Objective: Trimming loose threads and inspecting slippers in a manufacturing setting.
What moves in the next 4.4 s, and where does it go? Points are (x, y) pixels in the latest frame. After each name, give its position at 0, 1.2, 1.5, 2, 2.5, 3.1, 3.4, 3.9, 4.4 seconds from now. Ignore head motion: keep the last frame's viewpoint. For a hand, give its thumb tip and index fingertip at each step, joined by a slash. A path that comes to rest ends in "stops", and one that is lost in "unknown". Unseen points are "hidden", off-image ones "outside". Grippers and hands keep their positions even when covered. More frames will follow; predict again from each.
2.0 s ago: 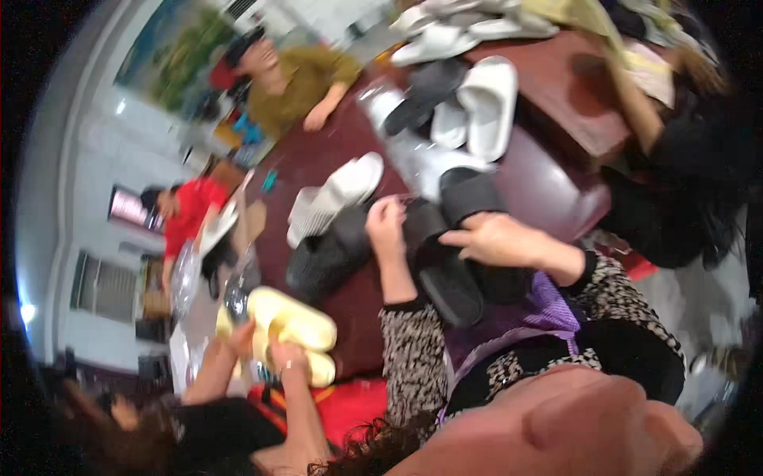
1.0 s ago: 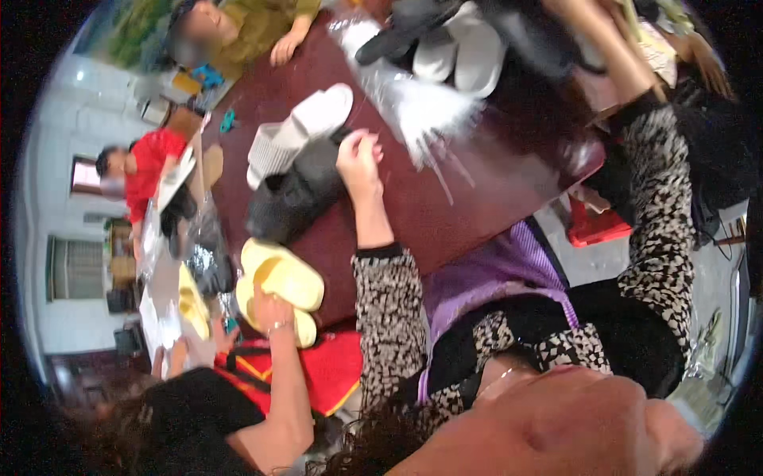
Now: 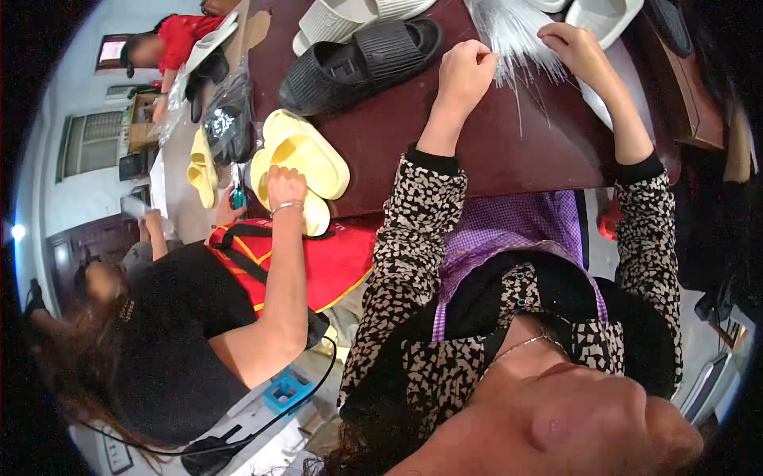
left hand: (495, 56)/(487, 56) (510, 86)/(497, 84) (508, 88)/(499, 86) (502, 74)/(499, 78) (499, 72)/(496, 76) (490, 62)/(490, 67) (482, 57)/(485, 64) (477, 49)/(481, 53) (495, 47)/(493, 43)
right hand: (549, 38)/(544, 32) (515, 60)/(504, 51) (516, 63)/(505, 54) (516, 54)/(507, 43) (517, 52)/(512, 44) (515, 51)/(515, 46) (516, 50)/(516, 45) (510, 51)/(509, 47) (507, 50)/(507, 47)

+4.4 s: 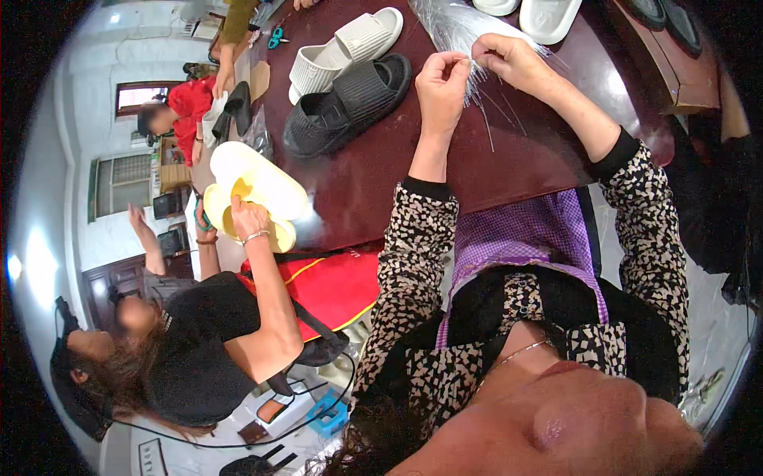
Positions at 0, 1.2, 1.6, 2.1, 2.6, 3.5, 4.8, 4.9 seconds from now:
pair of yellow slippers: (255, 194) (255, 194) (255, 194) (255, 194) (255, 194) (255, 194) (255, 194) (333, 161)
thin clear plastic tie: (472, 62) (474, 50) (470, 50) (474, 55) (475, 55) hidden (647, 97) (651, 89)
left hand: (466, 60)/(464, 56) (464, 59)/(463, 58) (463, 59)/(462, 57) (469, 60)/(470, 59) (471, 61)/(473, 61) (487, 81)/(460, 48) (373, 139)/(365, 126) (380, 131)/(374, 119)
right hand: (480, 59)/(479, 57) (488, 38)/(483, 35) (479, 46)/(474, 43) (477, 46)/(475, 47) (477, 39)/(474, 42) (543, 70)/(541, 74) (663, 106)/(657, 103) (652, 102)/(646, 96)

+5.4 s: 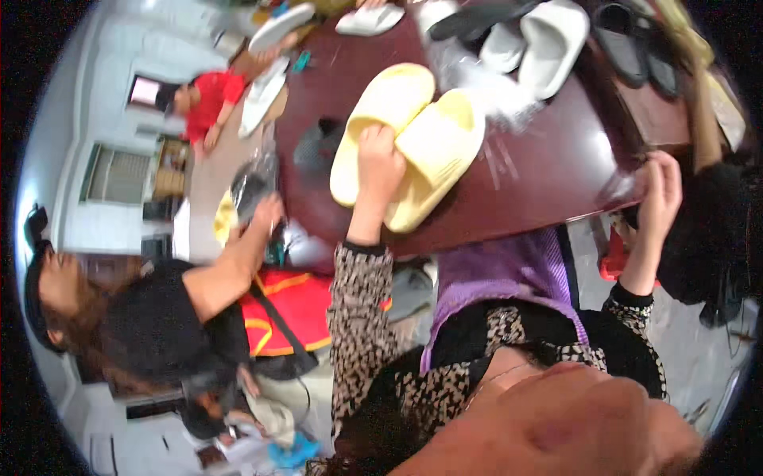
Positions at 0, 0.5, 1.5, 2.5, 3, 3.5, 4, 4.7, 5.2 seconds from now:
pair of yellow slippers: (408, 143) (561, 57) (589, 15) stops
black ribbed slipper: (386, 117) (386, 117) (386, 117) (356, 121) (441, 166) (563, 153) (462, 141) (456, 146) (456, 146)
black ribbed slipper: (320, 149) (320, 149) (320, 149) (326, 144) (395, 173) (374, 193) (401, 172) (387, 162) (387, 162)
thin clear plastic tie: (615, 155) (576, 167) hidden (615, 135) hidden hidden hidden (476, 102) (392, 177)
left hand: (395, 143)/(398, 137) (529, 34)/(525, 23) (530, 94)/(521, 72) (316, 140)/(290, 141) (393, 175)/(358, 158) (344, 191)/(314, 172) (396, 140)/(390, 105) (460, 122)/(464, 107) (456, 197)/(461, 188)
right hand: (654, 162)/(651, 155) (590, 175)/(588, 175) (609, 160)/(605, 151) (618, 145)/(613, 133) (526, 147)/(520, 145) (653, 116)/(645, 106) (461, 40)/(461, 44) (524, 14)/(484, 25) (490, 88)/(480, 95)

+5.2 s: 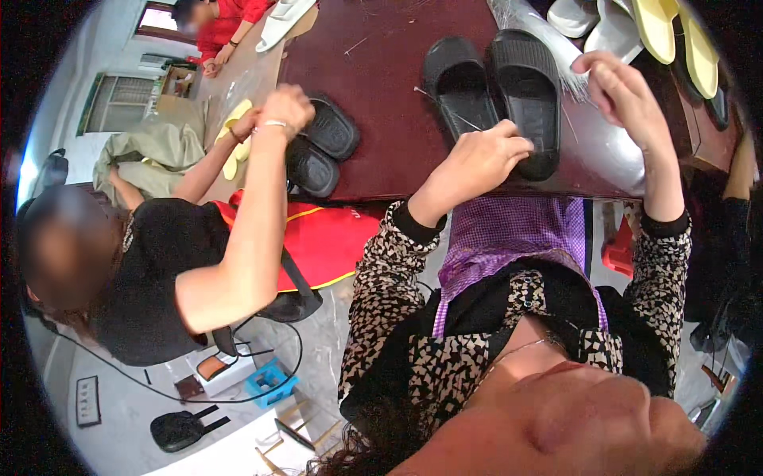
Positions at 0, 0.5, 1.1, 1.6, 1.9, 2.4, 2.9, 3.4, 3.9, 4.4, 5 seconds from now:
black ribbed slipper: (527, 102) (527, 102) (527, 102) (527, 102) (527, 102) (527, 102) (527, 102) (527, 102) (547, 110) (557, 119) (557, 119)
thin clear plastic tie: (459, 117) (529, 107) (540, 99) (529, 120) (515, 115) (514, 106) (502, 126) (520, 101) (530, 98) hidden hidden
left hand: (525, 155)/(531, 148) (510, 158)/(514, 154) (517, 191)/(516, 185) (518, 180)/(514, 178) (507, 152)/(499, 152) (491, 142)/(482, 146) (489, 141)/(482, 146) (509, 105)/(501, 108) (513, 107)/(508, 107) (520, 98)/(519, 94) (525, 97)/(524, 96)
right hand: (598, 63)/(580, 65) (564, 78)/(551, 92) (532, 106)/(532, 123) (519, 82)/(517, 98) (528, 77)/(520, 87) (555, 95)/(545, 83) (549, 101)/(535, 88) (547, 21)/(546, 15) (542, 38)/(545, 30) (489, 11)/(491, 15) (464, 24)/(464, 25)

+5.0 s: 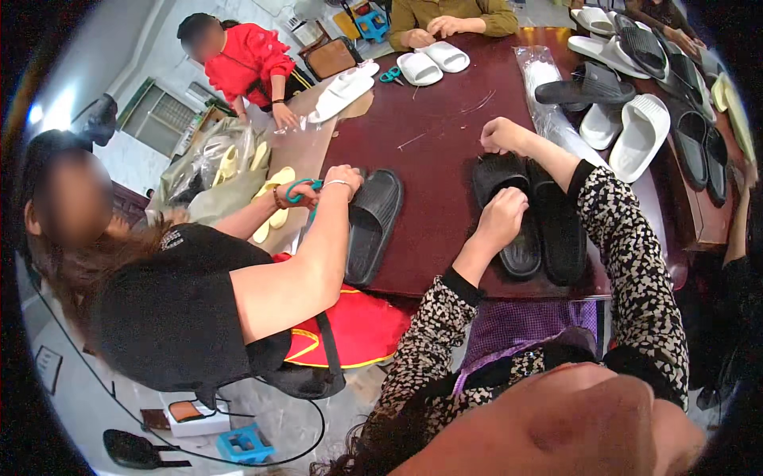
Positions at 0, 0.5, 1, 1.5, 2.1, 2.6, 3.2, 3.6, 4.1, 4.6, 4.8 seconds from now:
black ribbed slipper: (560, 224) (560, 224) (560, 224) (560, 224) (560, 224) (560, 224) (560, 224) (560, 224) (560, 224) (560, 224) (533, 205)
black ribbed slipper: (508, 217) (508, 217) (508, 217) (508, 217) (508, 217) (508, 217) (508, 217) (508, 217) (508, 217) (508, 217) (484, 199)
thin clear plastic tie: hidden hidden hidden (467, 136) (475, 138) (478, 140) (480, 141) (480, 141) (481, 143) (475, 148) (476, 153)
left hand: (524, 204)/(523, 203) (522, 203)/(523, 202) (523, 199)/(523, 192) (465, 143)/(466, 134) (469, 140)/(473, 142) (472, 141)/(475, 141) (473, 141)/(477, 142) (475, 141)/(477, 141) (478, 146)/(480, 145) (453, 148)/(456, 147) (452, 154)/(454, 152)
right hand: (484, 148)/(483, 149) (482, 159)/(482, 159) (479, 143)/(480, 145) (471, 130)/(472, 132) (484, 130)/(481, 132) (487, 142)/(485, 143) (487, 142)/(485, 143) (486, 142)/(484, 144) (486, 145)/(484, 146) (508, 194)/(502, 183) (502, 209)/(504, 201)

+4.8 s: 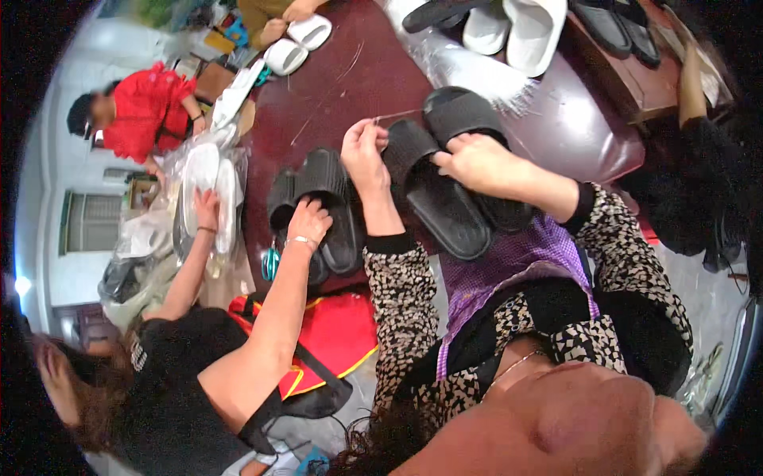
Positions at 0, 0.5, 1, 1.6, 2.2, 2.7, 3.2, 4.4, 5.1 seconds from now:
black ribbed slipper: (479, 149) (531, 95) hidden hidden hidden outside outside outside hidden
black ribbed slipper: (435, 188) (493, 122) hidden hidden hidden outside outside outside hidden
thin clear plastic tie: hidden hidden hidden hidden (498, 146) (483, 119) (475, 116) (605, 155) (458, 126)
left hand: (370, 124)/(371, 120) (351, 138)/(351, 137) (376, 133)/(375, 130) (385, 131)/(383, 128) (387, 131)/(388, 127) (445, 91)/(444, 74) (440, 79)/(444, 64) (451, 125)/(452, 108) (446, 206)/(443, 183)
right hand: (450, 172)/(449, 161) (496, 72)/(495, 68) unknown

